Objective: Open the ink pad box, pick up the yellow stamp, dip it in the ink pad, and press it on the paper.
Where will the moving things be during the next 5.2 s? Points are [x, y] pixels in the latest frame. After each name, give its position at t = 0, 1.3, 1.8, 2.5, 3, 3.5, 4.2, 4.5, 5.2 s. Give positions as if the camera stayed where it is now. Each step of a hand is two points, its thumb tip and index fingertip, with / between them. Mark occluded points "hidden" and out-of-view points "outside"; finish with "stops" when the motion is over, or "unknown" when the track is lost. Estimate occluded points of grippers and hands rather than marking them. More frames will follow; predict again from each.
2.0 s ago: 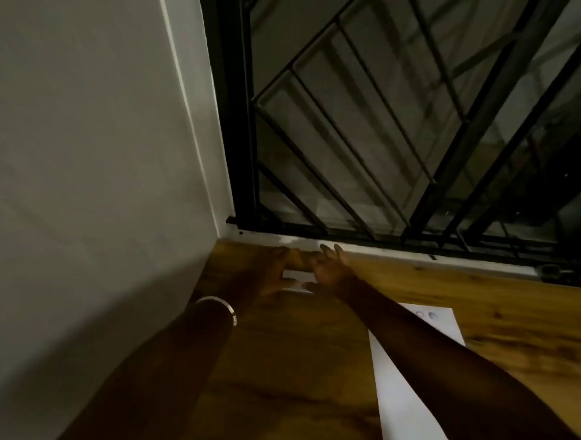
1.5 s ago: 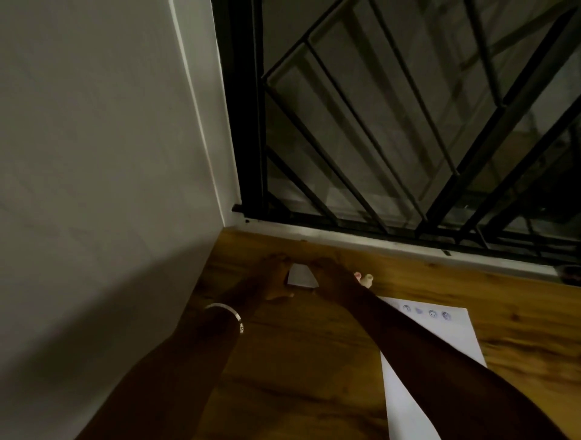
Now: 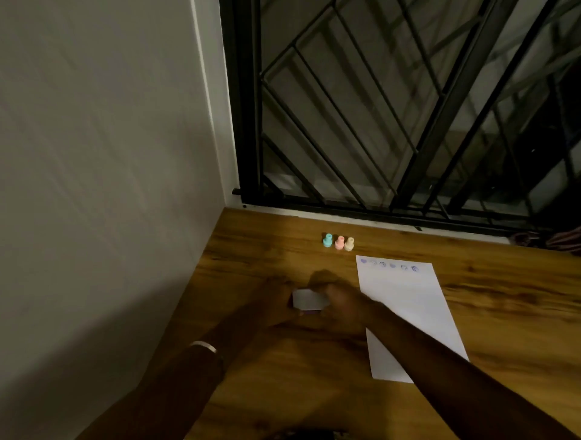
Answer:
yellow stamp: [350, 244] [350, 244] [350, 244] [352, 250] [318, 273] [310, 278] [311, 303] [311, 305] [404, 280]
left hand: [302, 309]/[296, 285] [296, 268]/[295, 271] [298, 260]/[299, 263] [314, 257]/[316, 259] [326, 280]/[320, 277] [314, 289]/[311, 289] [287, 276]/[281, 286] [291, 267]/[291, 278] [390, 279]/[386, 269]
right hand: [323, 310]/[316, 288] [318, 270]/[316, 268] [345, 256]/[344, 250] [352, 247]/[355, 242] [320, 269]/[316, 267] [314, 285]/[309, 277] [311, 309]/[305, 288] [308, 310]/[308, 291] [403, 279]/[405, 272]

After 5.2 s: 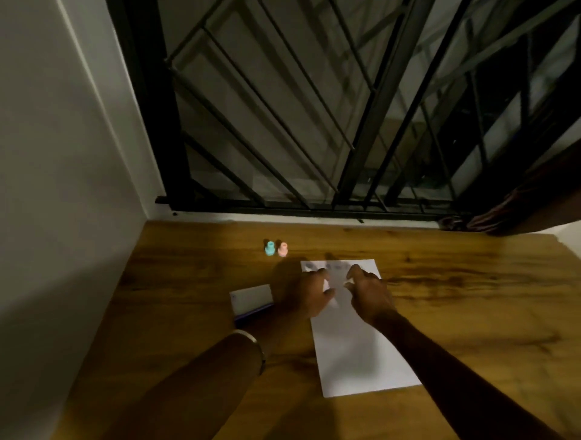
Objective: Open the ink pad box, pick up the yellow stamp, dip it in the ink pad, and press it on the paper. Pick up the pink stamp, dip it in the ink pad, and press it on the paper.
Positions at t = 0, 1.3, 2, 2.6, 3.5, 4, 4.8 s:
yellow stamp: [349, 284] [370, 256] [307, 277] [260, 284] [291, 254] stops
pink stamp: [282, 249] [282, 249] [282, 249] [282, 249] [282, 249] [281, 249] [264, 289]
left hand: [335, 287]/[330, 275] [364, 310]/[350, 270] [283, 256]/[300, 270] [257, 260]/[278, 270] [267, 247]/[260, 241] [267, 245]/[255, 237] [267, 290]/[260, 292]
right hand: [347, 285]/[348, 277] [375, 258]/[373, 245] [309, 286]/[305, 272] [262, 289]/[258, 279] [292, 255]/[295, 245] [283, 250]/[287, 240] [258, 291]/[258, 293]

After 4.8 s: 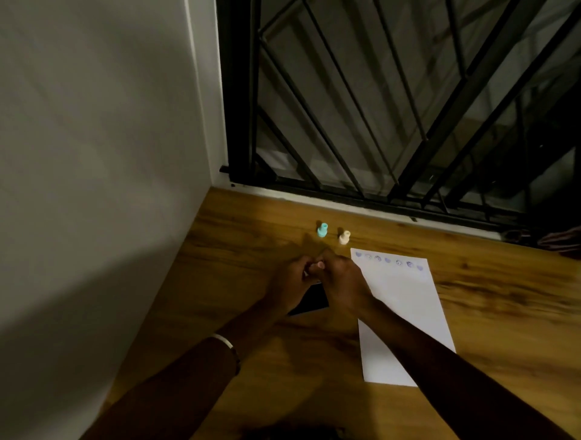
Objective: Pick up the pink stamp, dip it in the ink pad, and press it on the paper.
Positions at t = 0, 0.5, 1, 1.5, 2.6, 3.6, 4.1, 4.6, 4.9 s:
pink stamp: [320, 265] [318, 272] [317, 279] [316, 285] [361, 255] [365, 252] [361, 255] [327, 254] [329, 251]
left hand: [323, 266]/[315, 268] [288, 268]/[283, 272] [289, 283]/[285, 287] [296, 288]/[286, 291] [364, 297]/[352, 265] [365, 298]/[353, 266] [346, 251]/[347, 255] [320, 242]/[328, 249] [312, 239]/[325, 247]
right hand: [314, 265]/[314, 268] [301, 302]/[297, 284] [284, 311]/[293, 286] [300, 308]/[313, 281] [369, 264]/[361, 252] [372, 258]/[367, 245] [361, 257]/[359, 248] [327, 258]/[326, 249] [325, 259]/[320, 245]

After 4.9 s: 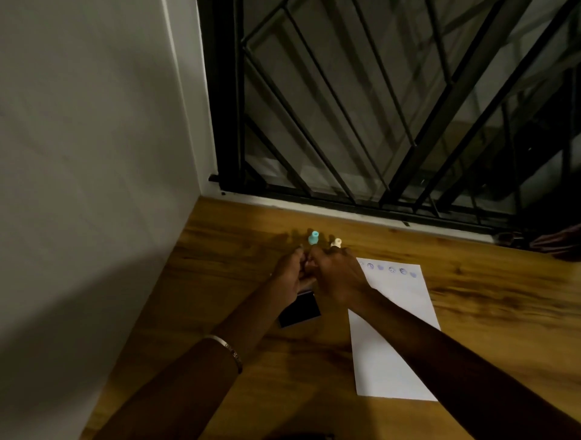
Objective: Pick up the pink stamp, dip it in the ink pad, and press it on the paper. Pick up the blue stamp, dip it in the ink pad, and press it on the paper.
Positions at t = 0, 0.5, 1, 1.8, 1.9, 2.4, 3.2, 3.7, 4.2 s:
pink stamp: [319, 261] [322, 256] [329, 236] [327, 240] stops
blue stamp: [314, 238] [314, 238] [314, 238] [308, 238] [314, 240] [305, 270] [298, 306] [297, 306] [340, 290]
left hand: [301, 248]/[315, 256] [305, 239]/[306, 247] [315, 244]/[303, 226] [311, 241]/[306, 232] [313, 245]/[308, 240] [312, 281]/[301, 278] [284, 303]/[276, 294] [284, 305]/[277, 299] [289, 286]/[278, 291]
right hand: [315, 270]/[310, 255] [321, 254]/[319, 247] [328, 234]/[327, 231] [321, 235]/[318, 232] [313, 246]/[314, 241] [303, 274]/[304, 273] [290, 314]/[291, 295] [280, 327]/[291, 293] [340, 294]/[339, 280]

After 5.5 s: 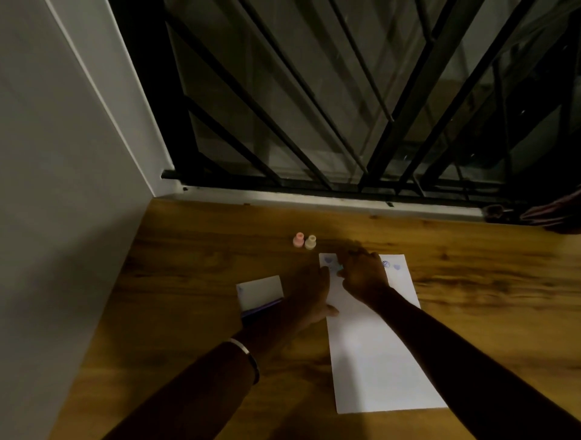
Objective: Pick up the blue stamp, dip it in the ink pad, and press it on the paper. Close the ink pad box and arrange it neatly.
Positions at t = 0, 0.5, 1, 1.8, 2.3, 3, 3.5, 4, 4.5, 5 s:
blue stamp: [340, 269] [341, 269] [352, 253] [293, 306] [293, 292] [285, 253] [280, 238] stops
left hand: [337, 311]/[325, 269] [336, 312]/[323, 272] [339, 303]/[329, 269] [289, 272]/[304, 285] [284, 263]/[297, 276] [258, 255]/[262, 259] [244, 283]/[239, 273] [239, 280]/[234, 266] [236, 293]/[238, 286] [240, 291]/[239, 279]
right hand: [342, 271]/[342, 258] [344, 274]/[343, 258] [347, 259]/[350, 244] [297, 311]/[291, 293] [290, 298]/[295, 283] [285, 257]/[283, 244] [287, 243]/[278, 227] [275, 246]/[284, 216] [274, 287]/[280, 266] [278, 279]/[279, 259]

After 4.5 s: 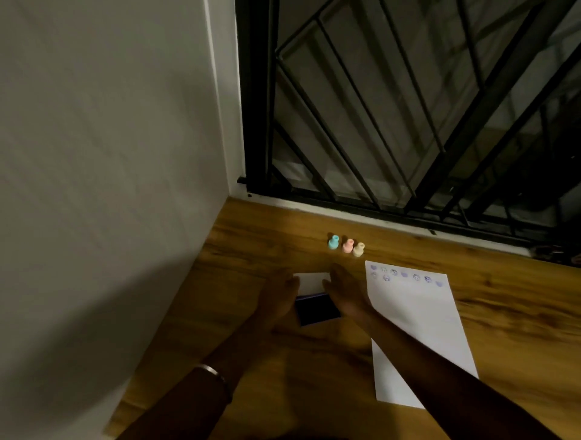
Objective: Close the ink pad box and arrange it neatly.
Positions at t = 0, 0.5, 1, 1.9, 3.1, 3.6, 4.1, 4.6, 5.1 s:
white ink pad box: [314, 298] [316, 295] [320, 306] [323, 312] [316, 302] [303, 258] [304, 238] stops
left hand: [296, 276]/[295, 273] [298, 276]/[297, 266] [300, 311]/[310, 304] [316, 327]/[317, 304] [304, 313]/[307, 296] [289, 280]/[289, 265] [303, 268]/[293, 245] [301, 268]/[292, 250] [319, 270]/[310, 246]
right hand: [325, 280]/[330, 264] [331, 272]/[333, 256] [343, 308]/[335, 302] [328, 322]/[324, 292] [316, 325]/[317, 313] [310, 284]/[310, 264] [298, 274]/[310, 248] [302, 277]/[311, 251] [333, 288]/[342, 247]

